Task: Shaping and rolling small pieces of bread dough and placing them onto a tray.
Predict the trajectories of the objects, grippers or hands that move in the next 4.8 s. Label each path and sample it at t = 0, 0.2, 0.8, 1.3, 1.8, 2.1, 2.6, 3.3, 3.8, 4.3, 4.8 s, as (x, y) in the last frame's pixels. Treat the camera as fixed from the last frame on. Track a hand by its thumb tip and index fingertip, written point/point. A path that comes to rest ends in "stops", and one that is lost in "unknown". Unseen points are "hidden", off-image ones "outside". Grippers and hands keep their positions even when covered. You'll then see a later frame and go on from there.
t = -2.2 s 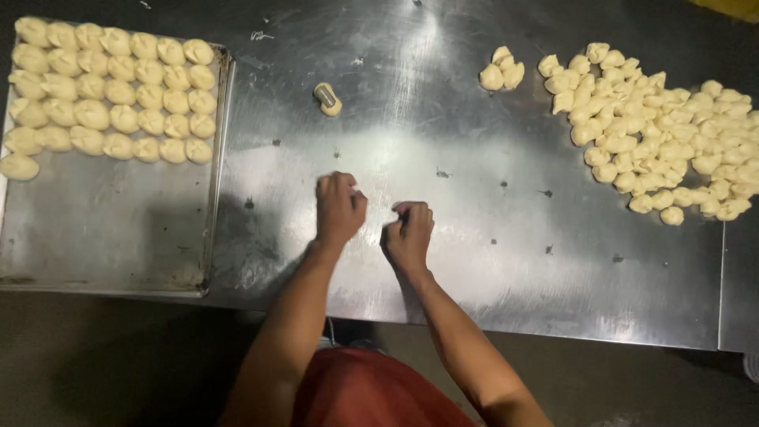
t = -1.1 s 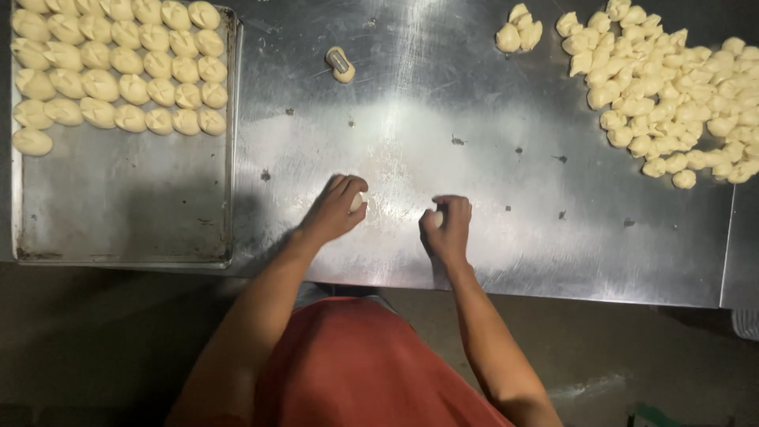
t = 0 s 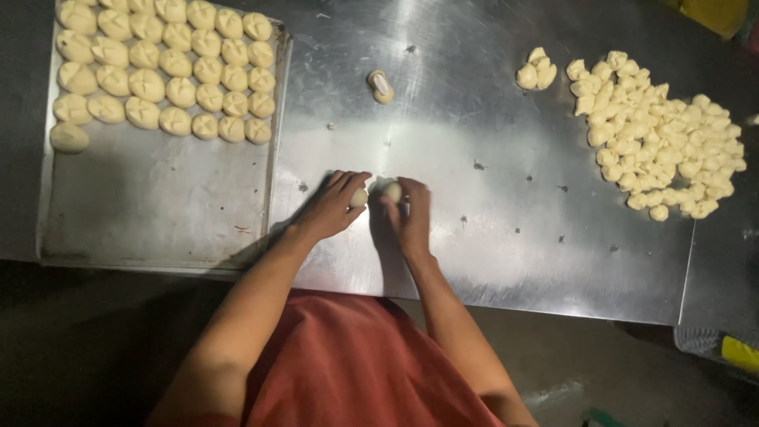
razor blade: (379, 84) (379, 84) (382, 81) (416, 249) (408, 223) (388, 200) (397, 209) (376, 198) (403, 211) (397, 193) (418, 206)
left hand: (367, 206)/(372, 172) (365, 208)/(368, 175) (359, 227)/(373, 187) (371, 214)/(370, 178) (368, 219)/(363, 180) (356, 216)/(359, 192) (363, 213)/(356, 198) (355, 223)/(362, 197) (367, 222)/(360, 195) (378, 205)/(381, 187) (391, 216)/(376, 199)
right hand: (386, 201)/(398, 182) (384, 207)/(397, 178) (399, 84)/(403, 81) (418, 256)/(417, 256) (392, 227)/(397, 223) (372, 202)/(378, 200) (390, 211)/(393, 205) (370, 208)/(376, 200) (399, 227)/(404, 219) (393, 204)/(394, 195) (411, 214)/(416, 211)

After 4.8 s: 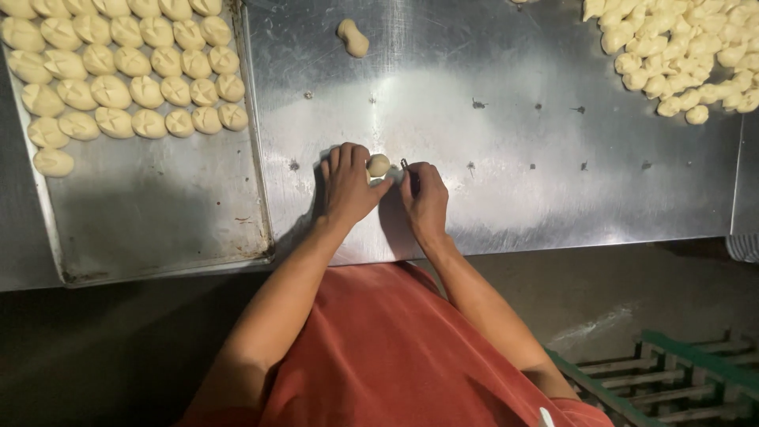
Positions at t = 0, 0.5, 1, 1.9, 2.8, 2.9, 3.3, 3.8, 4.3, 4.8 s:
round dough ball: hidden hidden hidden (341, 135) (406, 155) (332, 132) (150, 112) outside stops
round dough ball: (377, 165) (379, 167) (378, 168) (361, 126) (448, 145) (412, 139) (196, 117) (334, 61) stops
razor blade: (406, 166) (391, 157) (385, 153) outside outside stops
left hand: (387, 180)/(367, 164) (377, 188)/(375, 155) (376, 180)/(378, 159) (336, 221)/(306, 187) (397, 176)/(397, 151) (334, 161)/(329, 132) (191, 141)/(162, 117) (222, 167)/(189, 136) (438, 118)/(440, 70) (425, 110)/(430, 71)
right hand: (406, 174)/(411, 170) (391, 169)/(395, 161) (383, 164)/(390, 157) (358, 1)/outside (434, 167)/(444, 140) (400, 155)/(416, 135) (221, 144)/(209, 116) (320, 165)/(325, 128) (435, 164)/(457, 144) outside

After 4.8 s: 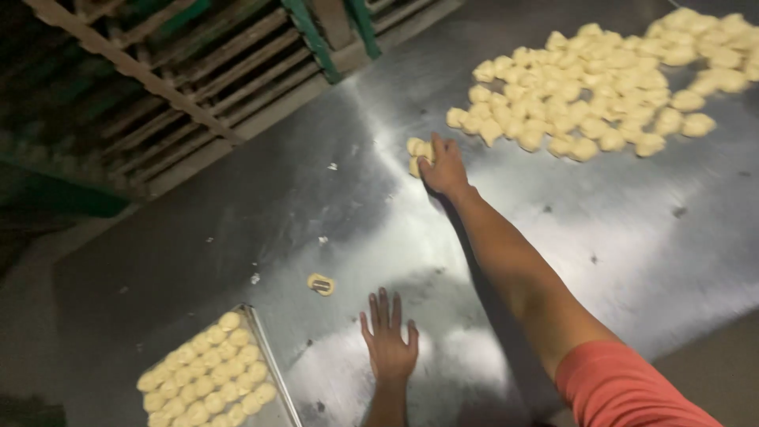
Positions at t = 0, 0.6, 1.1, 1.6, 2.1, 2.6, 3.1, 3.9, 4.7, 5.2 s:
small dough piece: (425, 154) (462, 215) (450, 339) (444, 344) (360, 380) hidden hidden hidden hidden (328, 345)
small dough piece: (419, 167) (464, 233) (462, 332) (456, 329) hidden hidden hidden hidden hidden hidden
left hand: (410, 322)/(394, 294) (405, 324)/(395, 298) (403, 314)/(392, 289) (449, 321)/(439, 313) (373, 361)/(363, 366) (400, 324)/(392, 321) (369, 367)/(363, 359) (380, 389)/(374, 381) (362, 383)/(357, 370) (379, 323)/(371, 316)
right hand: (417, 162)/(431, 132) (482, 221)/(478, 224) (454, 310)/(455, 310) (453, 320)/(445, 296) (452, 318)/(443, 305) (405, 307)/(400, 294) (465, 293)/(457, 280) (491, 319)/(478, 310) (482, 330)/(474, 322) (430, 325)/(422, 315)

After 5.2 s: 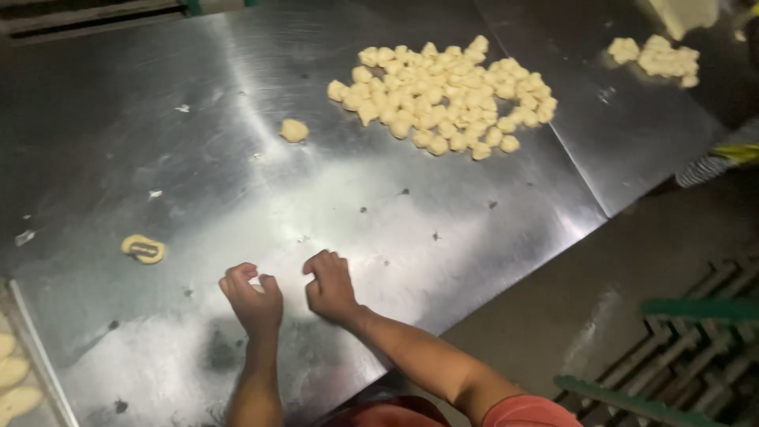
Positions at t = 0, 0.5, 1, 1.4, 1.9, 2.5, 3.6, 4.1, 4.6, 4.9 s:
razor blade: (144, 249) (144, 249) (144, 249) (144, 249) (144, 249) (144, 249) (331, 335) (302, 355) (164, 411) (170, 406)
small dough piece: (256, 285) (256, 308) (256, 332) (262, 363) (255, 381) (235, 345) (236, 352) (236, 377) stops
small dough piece: hidden hidden hidden hidden (399, 318) (264, 325) (251, 321) stops
left hand: (260, 279)/(253, 270) (274, 329)/(267, 319) (268, 321)/(252, 311) (263, 353)/(256, 349) (278, 386)/(244, 368) (248, 349)/(225, 324) (250, 352)/(229, 339) (254, 389)/(224, 353) (236, 391)/(220, 368) (238, 387)/(225, 368)
right hand: (322, 281)/(316, 270) (350, 316)/(338, 308) (361, 296)/(353, 287) (397, 314)/(385, 308) (407, 331)/(393, 313) (257, 343)/(250, 316) (346, 327)/(352, 315) (326, 343)/(327, 341) (225, 375)/(229, 366) (234, 371)/(232, 365)

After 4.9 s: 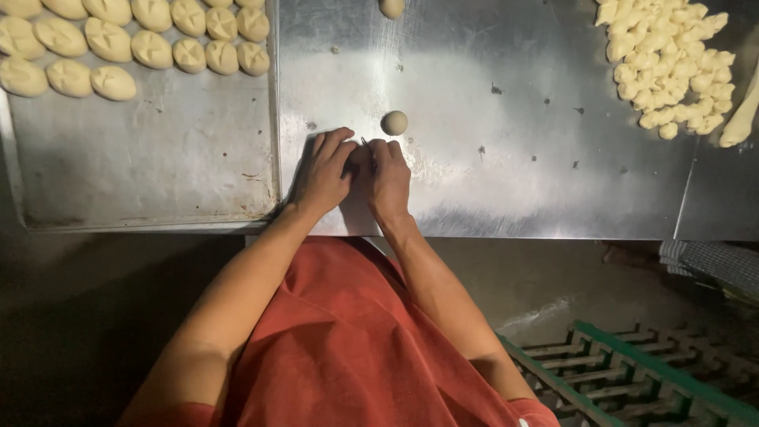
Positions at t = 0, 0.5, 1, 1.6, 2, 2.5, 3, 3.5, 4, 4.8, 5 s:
razor blade: (364, 144) (389, 166) (368, 153) (400, 165) (396, 119) (421, 138) (411, 130) (398, 137) (449, 128) outside outside
small dough piece: (356, 157) (361, 155) (360, 161) (363, 160) hidden hidden hidden hidden (380, 162) (284, 233) (253, 169)
left hand: (350, 171)/(356, 147) (369, 176)/(350, 157) (351, 179)/(356, 152) (364, 176)/(356, 153) (381, 149)/(381, 115) (392, 145)/(382, 129) (386, 152)/(383, 120) (386, 143)/(385, 125) (384, 177)/(382, 142) (298, 236)/(275, 220) (261, 175)/(243, 152)
right hand: (366, 156)/(368, 150) (390, 172)/(396, 172) (369, 165)/(375, 161) (400, 177)/(403, 175) (396, 134)/(401, 126) (420, 147)/(423, 150) (410, 139)/(414, 140) (396, 151)/(402, 144) (450, 136)/(448, 138) (423, 40)/(426, 28) (423, 157)/(409, 115)

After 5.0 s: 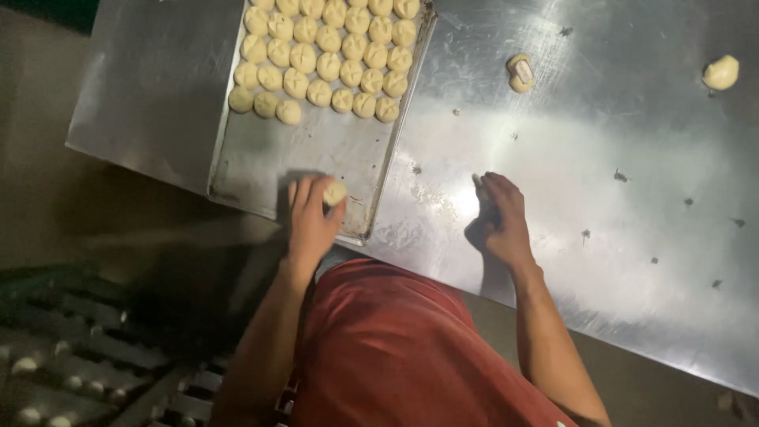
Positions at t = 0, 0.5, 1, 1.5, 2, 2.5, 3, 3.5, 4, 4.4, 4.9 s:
small dough piece: (334, 193) (339, 127) (325, 109) (354, 120) stops
small dough piece: (479, 184) (370, 129) (340, 109) (372, 125) stops
soft dough lump: hidden hidden hidden hidden outside outside (632, 205) (567, 229) (482, 207) (529, 177) hidden
soft dough lump: hidden hidden hidden hidden outside (707, 174) (621, 221) (564, 242) (608, 269) hidden hidden
left hand: (341, 201)/(332, 180) (349, 151)/(340, 110) (334, 125)/(324, 99) (458, 225)/(461, 196) (561, 206)/(567, 170) (551, 200)/(565, 168) (547, 208)/(559, 177) (543, 231)/(540, 216) (468, 195)/(465, 184) (511, 170)/(510, 165) (426, 207)/(431, 195)
right hand: (492, 223)/(484, 180) (368, 143)/(379, 124) (350, 128)/(361, 111) (552, 216)/(584, 206) (566, 257)/(577, 237) (758, 129)/outside (607, 224)/(618, 211) (555, 224)/(542, 221) (587, 263)/(593, 255) (549, 197)/(555, 185) (579, 281)/(587, 269)

